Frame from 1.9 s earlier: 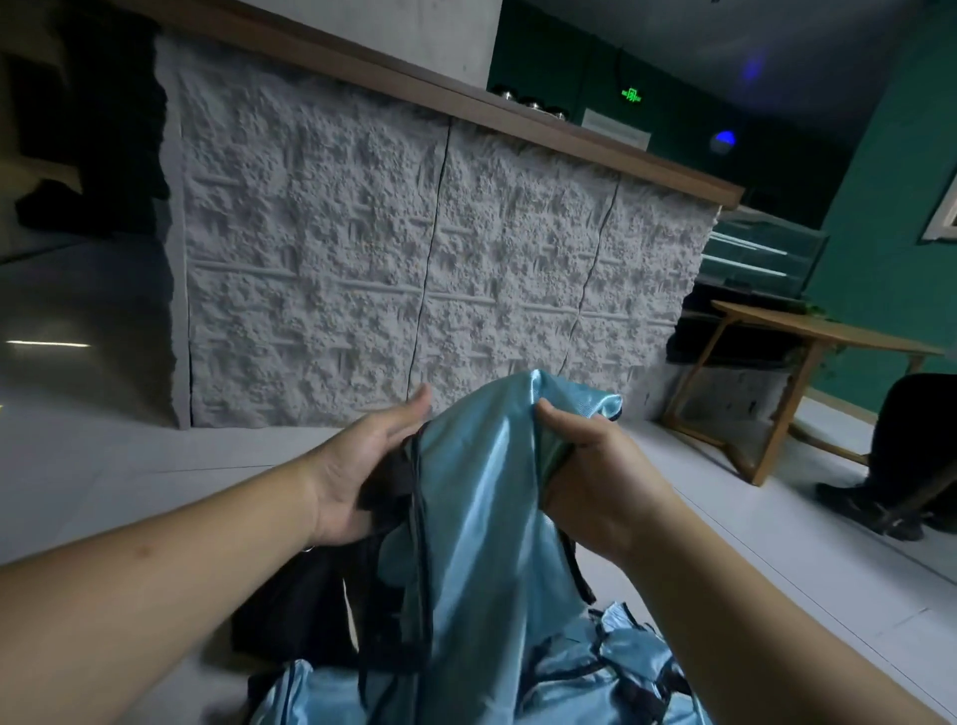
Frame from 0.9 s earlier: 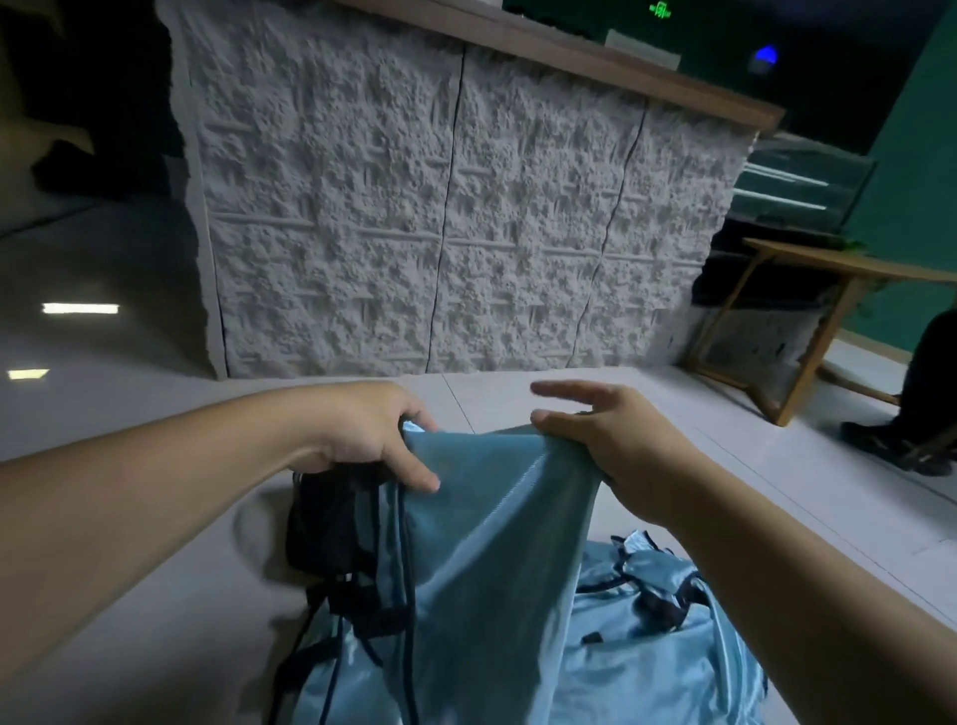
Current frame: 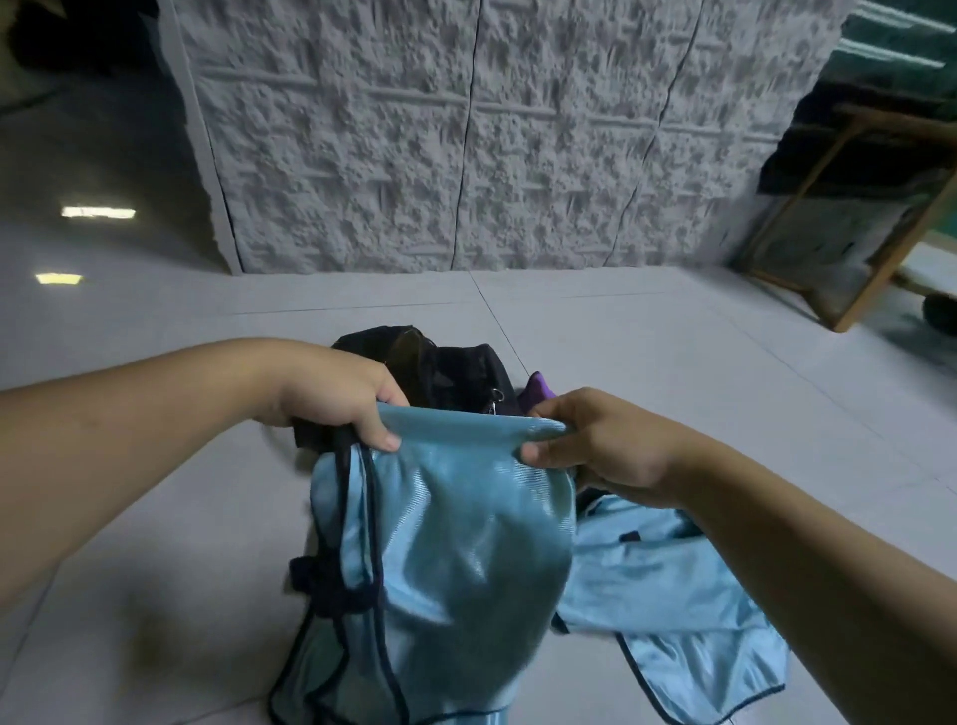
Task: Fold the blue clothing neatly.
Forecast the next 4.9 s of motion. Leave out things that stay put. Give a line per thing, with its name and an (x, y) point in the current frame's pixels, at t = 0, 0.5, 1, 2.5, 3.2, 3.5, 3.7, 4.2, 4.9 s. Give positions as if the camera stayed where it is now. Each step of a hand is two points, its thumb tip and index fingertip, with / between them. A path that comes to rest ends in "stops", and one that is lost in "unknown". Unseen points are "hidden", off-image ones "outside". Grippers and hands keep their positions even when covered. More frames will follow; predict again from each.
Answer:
light blue satin vest with black trim: (449, 553) (437, 462) (477, 438) (587, 445) stops
light blue satin vest with black trim: (658, 576) (658, 576) (658, 576) (686, 523) (753, 461) (734, 440) (706, 427) (722, 343) (778, 351)
left hand: (387, 449)/(395, 462) (409, 485)/(401, 487) (413, 495)/(403, 464) (595, 502)/(596, 480) (629, 403)/(625, 425) (607, 358)/(606, 372) (600, 371)/(595, 369) (527, 273)/(547, 276) (684, 202)/(690, 213)
right hand: (522, 460)/(520, 464) (500, 513)/(485, 504) (513, 493)/(509, 483) (724, 443)/(711, 435) (709, 339)/(696, 328) (738, 305)/(719, 288) (767, 274)/(742, 266) (827, 142)/(809, 179) (703, 252)/(673, 227)

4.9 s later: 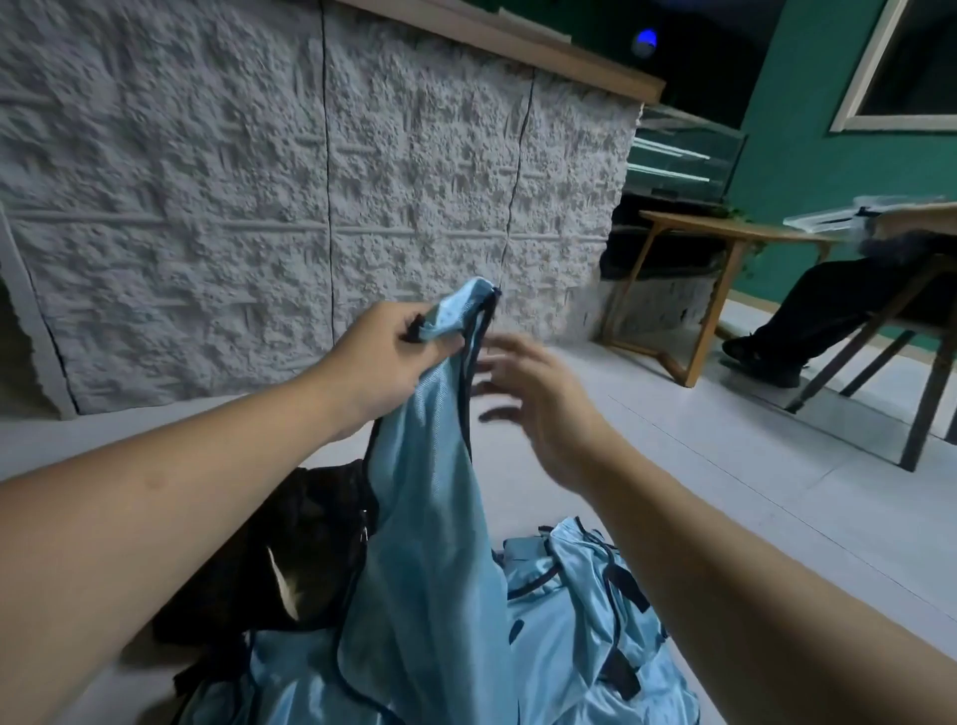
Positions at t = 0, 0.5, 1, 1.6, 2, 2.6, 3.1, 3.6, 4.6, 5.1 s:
light blue satin vest with black trim: (431, 538) (402, 533) (407, 545) (409, 544) (440, 545) (444, 500) (478, 465) (419, 525) (331, 580) (291, 554)
left hand: (461, 341)/(460, 355) (395, 293)/(412, 302) (306, 307)/(303, 330) (455, 325)/(461, 358) (470, 395)/(489, 365) (432, 320)/(483, 310) (365, 272)/(395, 289) (467, 423)/(455, 429) (302, 468)/(343, 435) (313, 417)/(336, 394)
right hand: (487, 381)/(466, 357) (510, 598)/(512, 587) (581, 395)/(574, 397) (470, 320)/(455, 341) (481, 300)/(453, 322) (497, 476)/(470, 463) (503, 383)/(478, 378) (499, 320)/(482, 339) (437, 421)/(413, 398) (462, 454)/(435, 438)

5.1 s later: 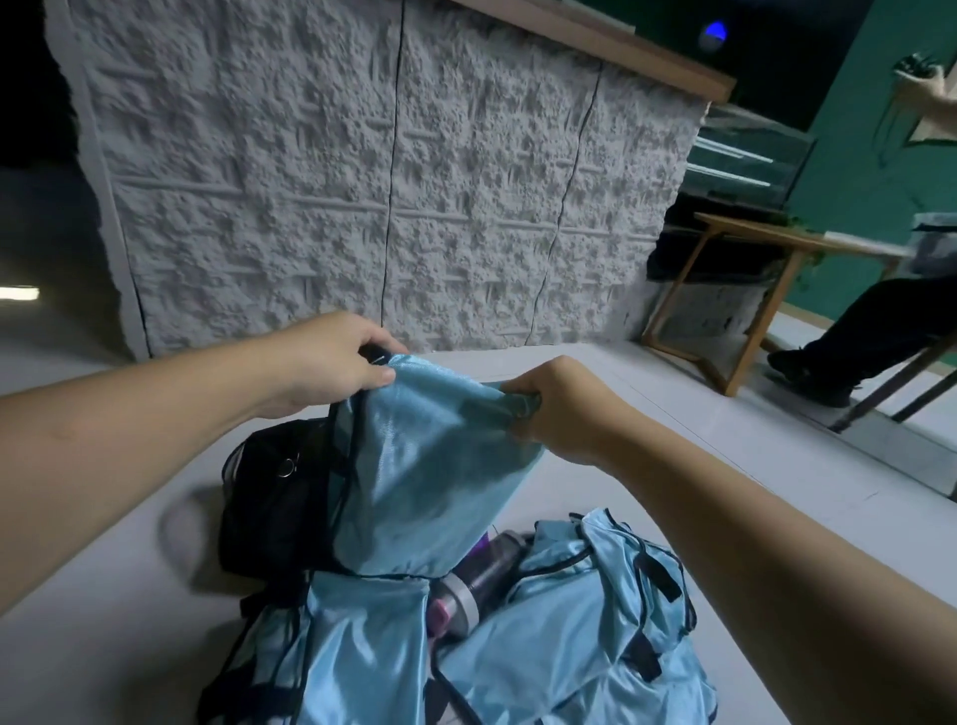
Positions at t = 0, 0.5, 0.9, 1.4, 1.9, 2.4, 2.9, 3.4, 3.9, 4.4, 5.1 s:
light blue satin vest with black trim: (426, 471) (310, 698) outside outside (354, 681) (449, 647) stops
light blue satin vest with black trim: (583, 613) (583, 613) (583, 613) (583, 613) (583, 613) (557, 616) (610, 591) (558, 586) (551, 607) (541, 608) (538, 489)
left hand: (393, 378)/(414, 359) (370, 472)/(352, 456) (276, 620)/(302, 616) (307, 615)/(303, 591) (320, 588)/(329, 549) (488, 590)/(495, 551) (569, 526)/(563, 533) (506, 538)/(500, 540) (506, 584)/(479, 545) (450, 534)/(467, 535) (430, 328)/(447, 331)
right hand: (525, 426)/(499, 409) (493, 468)/(507, 468) (441, 593)/(438, 591) (417, 596)/(417, 605) (421, 575)/(428, 562) (614, 561)/(647, 558) (521, 570)/(515, 550) (608, 543)/(608, 552) (603, 580)/(619, 595) (606, 578)/(616, 600) (675, 363)/(667, 356)

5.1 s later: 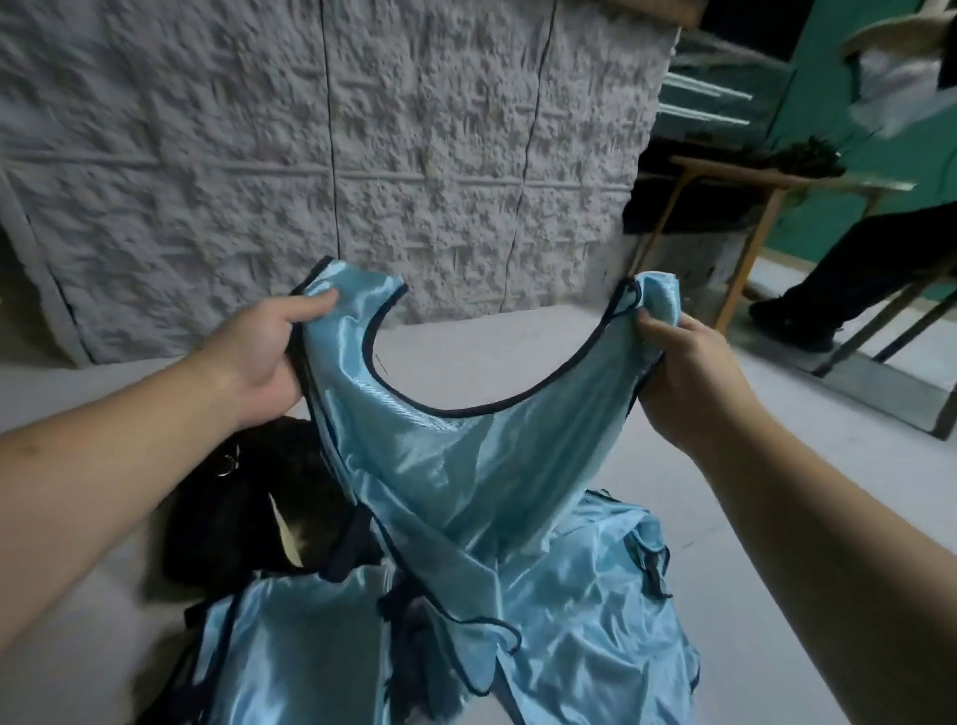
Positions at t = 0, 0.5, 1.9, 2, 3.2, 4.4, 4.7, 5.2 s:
light blue satin vest with black trim: (471, 478) (440, 424) (339, 442) (353, 454) (380, 363) (338, 426) (327, 473) (286, 523)
left hand: (341, 299)/(366, 301) (294, 123)/(326, 123) (458, 30)/(490, 61) (453, 53)/(479, 90) outside/(188, 21) (323, 292)/(356, 313) (275, 305)/(304, 317) (289, 374)/(267, 342)
right hand: (630, 319)/(621, 312) (656, 116)/(633, 121) (409, 66)/(370, 65) (400, 58)/(363, 79) (435, 251)/(412, 214) (424, 334)/(428, 298) (444, 325)/(442, 253) (405, 414)/(359, 397)

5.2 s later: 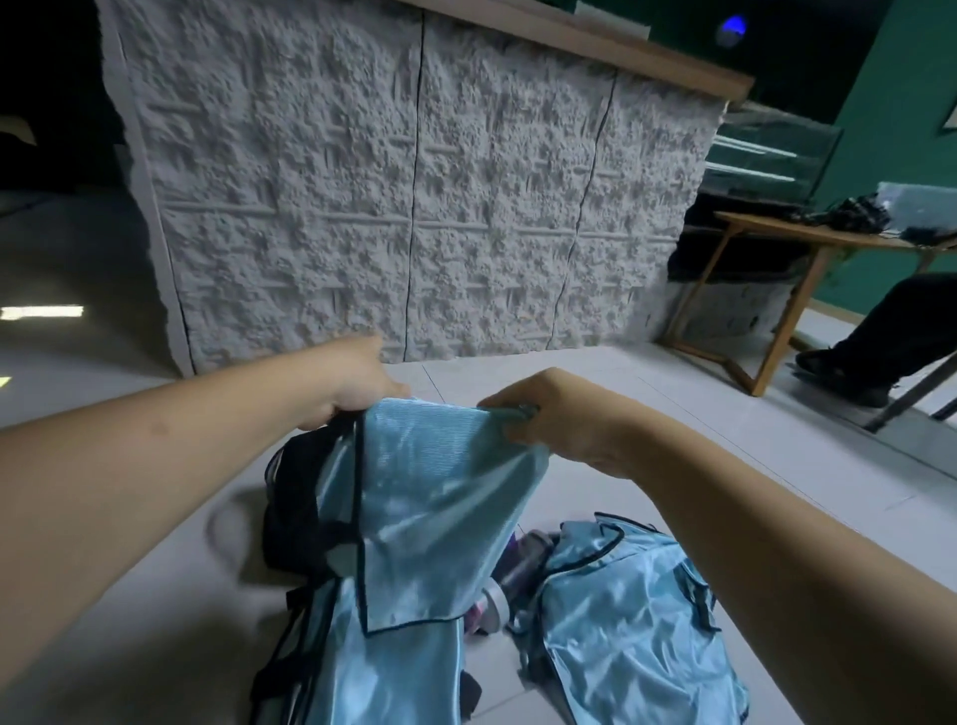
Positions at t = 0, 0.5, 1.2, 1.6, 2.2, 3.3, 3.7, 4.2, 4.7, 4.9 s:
light blue satin vest with black trim: (426, 508) (438, 570) (381, 723) (370, 718) (439, 649) stops
light blue satin vest with black trim: (628, 628) (628, 628) (628, 628) (628, 628) (590, 601) (657, 568) (650, 585) (651, 560) (649, 556) (649, 550)
left hand: (422, 394)/(398, 368) (383, 477)/(379, 462) (325, 570)/(359, 559) (361, 591)/(360, 588) (459, 565)/(465, 548) (588, 567)/(597, 524) (603, 592)/(613, 543) (599, 598)/(600, 566) (502, 555)/(529, 551) (470, 510)/(487, 511)
right hand: (515, 431)/(479, 415) (502, 461)/(528, 459) (481, 552)/(469, 550) (464, 602)/(467, 601) (577, 536)/(577, 524) (590, 588)/(564, 569) (611, 541)/(606, 547) (617, 481)/(611, 476) (751, 394)/(738, 363) (777, 384)/(767, 351)

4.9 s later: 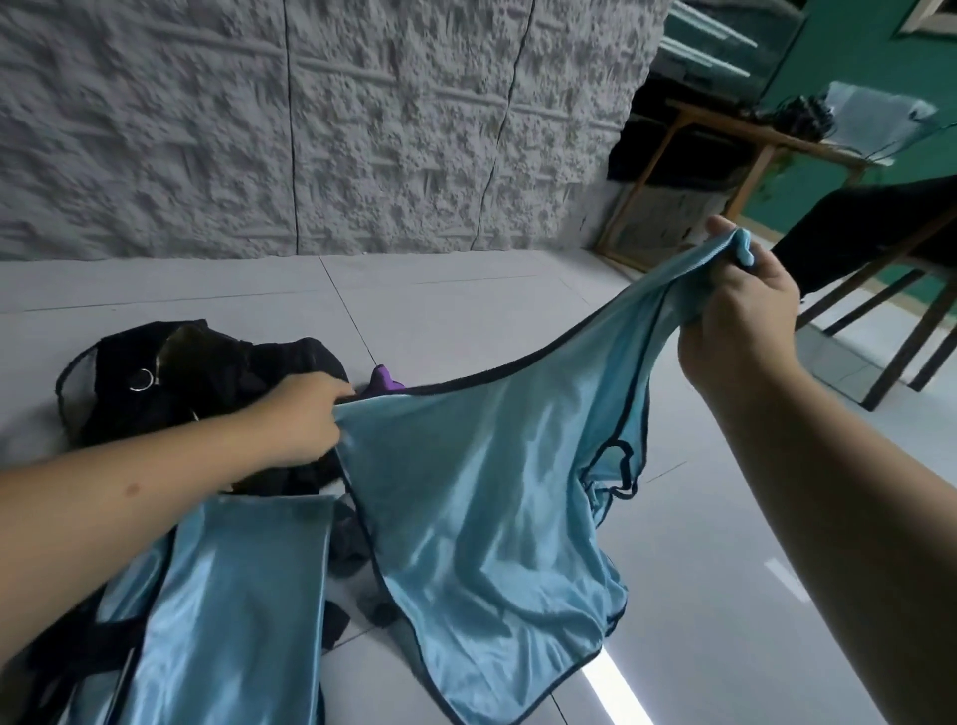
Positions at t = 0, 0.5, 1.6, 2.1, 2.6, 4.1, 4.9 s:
light blue satin vest with black trim: (501, 493) (447, 440) (362, 424) (295, 459) (311, 407) (318, 372) (226, 465)
left hand: (326, 429)/(345, 431) (250, 215)/(210, 215) (237, 5)/(216, 55) outside/(406, 143) (290, 88)/(342, 58) outside/(289, 137) (133, 240)/(182, 230)
right hand: (705, 273)/(700, 230) (727, 133)/(742, 165) (578, 104)/(548, 115) outside/(354, 79) (441, 334)/(396, 266) (383, 59)/(388, 72) (364, 263)/(358, 272)

